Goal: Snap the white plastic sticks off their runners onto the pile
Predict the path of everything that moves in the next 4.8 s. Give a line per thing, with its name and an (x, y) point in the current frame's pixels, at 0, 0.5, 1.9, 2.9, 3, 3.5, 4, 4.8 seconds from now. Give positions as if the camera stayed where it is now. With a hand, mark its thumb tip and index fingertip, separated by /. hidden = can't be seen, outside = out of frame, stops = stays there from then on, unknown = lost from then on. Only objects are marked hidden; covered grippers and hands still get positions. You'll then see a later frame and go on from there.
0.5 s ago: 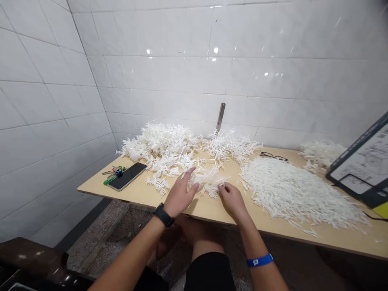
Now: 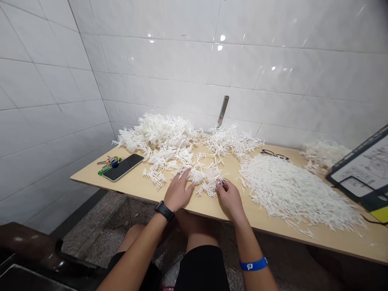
bunch of white plastic runners with sticks: (206, 179) (206, 182) (211, 186) (208, 176) (204, 170) (210, 177) (212, 185) (212, 181)
left hand: (193, 185)/(190, 169) (189, 175)/(195, 171) (224, 180)/(220, 182) (208, 161)/(205, 168) (204, 157)/(201, 165) (212, 163)/(207, 171) (221, 177)/(211, 181) (213, 168)/(211, 175)
right hand: (217, 184)/(216, 186) (218, 184)/(215, 184) (227, 180)/(226, 182) (213, 187)/(218, 197) (217, 185)/(218, 194) unknown

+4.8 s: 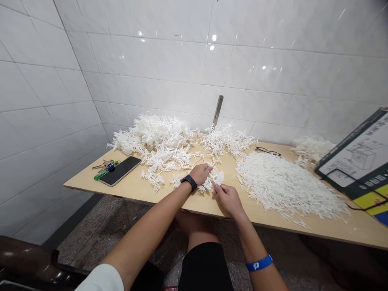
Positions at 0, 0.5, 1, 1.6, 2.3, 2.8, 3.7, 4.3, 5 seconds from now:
left hand: (212, 168)/(209, 174) (205, 171)/(209, 169) (200, 171)/(205, 167) (205, 165)/(205, 166) (203, 171)/(204, 169) (200, 164)/(203, 165) (204, 162)/(205, 161) (204, 162)/(206, 162) (202, 166)/(206, 164)
right hand: (215, 184)/(214, 196) (212, 192)/(213, 206) (233, 194)/(227, 191) (207, 173)/(209, 178) (207, 192)/(208, 206) (211, 183)/(211, 187) (203, 178)/(202, 182) (206, 183)/(208, 182) (204, 193)/(207, 200)

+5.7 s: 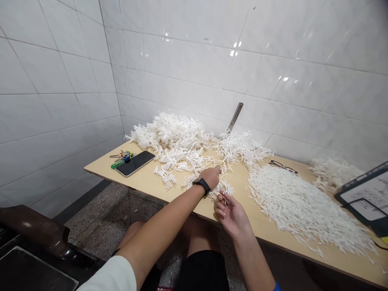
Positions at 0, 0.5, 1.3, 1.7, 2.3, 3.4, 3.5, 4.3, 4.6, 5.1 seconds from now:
bunch of white plastic runners with sticks: (221, 188) (218, 189) (215, 186) (215, 184) (215, 186) (215, 184) (217, 183) (215, 182) (217, 183) (217, 186)
white plastic stick: hidden hidden hidden hidden hidden (227, 205) (247, 192) hidden hidden hidden
left hand: (217, 174)/(220, 174) (216, 175)/(219, 174) (213, 171)/(216, 170) (212, 168)/(215, 167) (212, 169)/(216, 166) (207, 170)/(210, 166) (207, 169)/(210, 165) (209, 167)/(212, 165) (209, 170)/(213, 168) (217, 170)/(219, 171)
right hand: (223, 193)/(223, 194) (218, 198)/(221, 206) (241, 192)/(244, 188) (218, 189)/(202, 192) (216, 185)/(207, 192) (221, 200)/(215, 203) (237, 189)/(237, 185) (217, 186)/(215, 197) (202, 217)/(197, 229) (231, 188)/(229, 200)

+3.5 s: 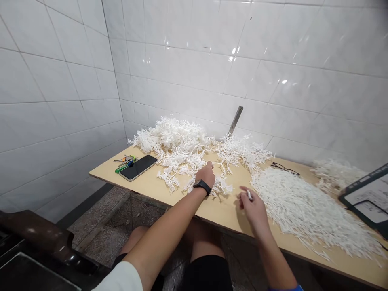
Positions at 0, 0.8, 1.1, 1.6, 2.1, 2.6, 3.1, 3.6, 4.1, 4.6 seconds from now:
left hand: (209, 173)/(212, 169) (211, 170)/(213, 168) (211, 173)/(214, 171) (219, 173)/(221, 174) (217, 171)/(220, 173) (211, 165)/(212, 169) (213, 165)/(214, 168) (214, 166)/(215, 169) (217, 166)/(218, 170) (217, 168)/(218, 172)
right hand: (239, 192)/(239, 188) (219, 189)/(218, 200) (206, 220)/(201, 233) (233, 191)/(232, 203) (215, 199)/(220, 211) (253, 196)/(247, 204) (240, 199)/(233, 201) (214, 204)/(215, 219) (245, 194)/(248, 187) (218, 194)/(220, 201)

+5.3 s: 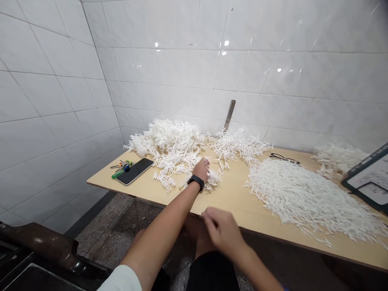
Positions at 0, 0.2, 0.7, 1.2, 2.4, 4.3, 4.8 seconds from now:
bunch of white plastic runners with sticks: (211, 179) (212, 182) (211, 183) (209, 183) (209, 169) (208, 180) (208, 178)
right hand: (204, 214)/(206, 226) (215, 210)/(210, 216) (221, 188)/(224, 184) (212, 202)/(215, 213) (208, 215)/(212, 229) (216, 185)/(218, 194) (245, 195)/(240, 190)

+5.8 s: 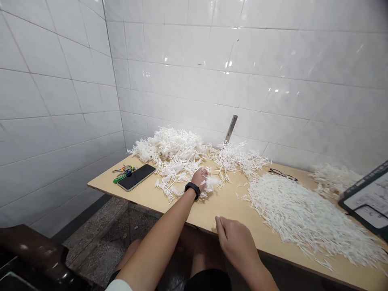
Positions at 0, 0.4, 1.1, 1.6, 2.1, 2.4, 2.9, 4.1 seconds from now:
right hand: (220, 216)/(220, 229) (236, 195)/(237, 181) (215, 214)/(217, 225) (244, 199)/(241, 191) (218, 202)/(219, 211) (235, 215)/(232, 218) (217, 193)/(216, 192) (217, 195)/(217, 206)

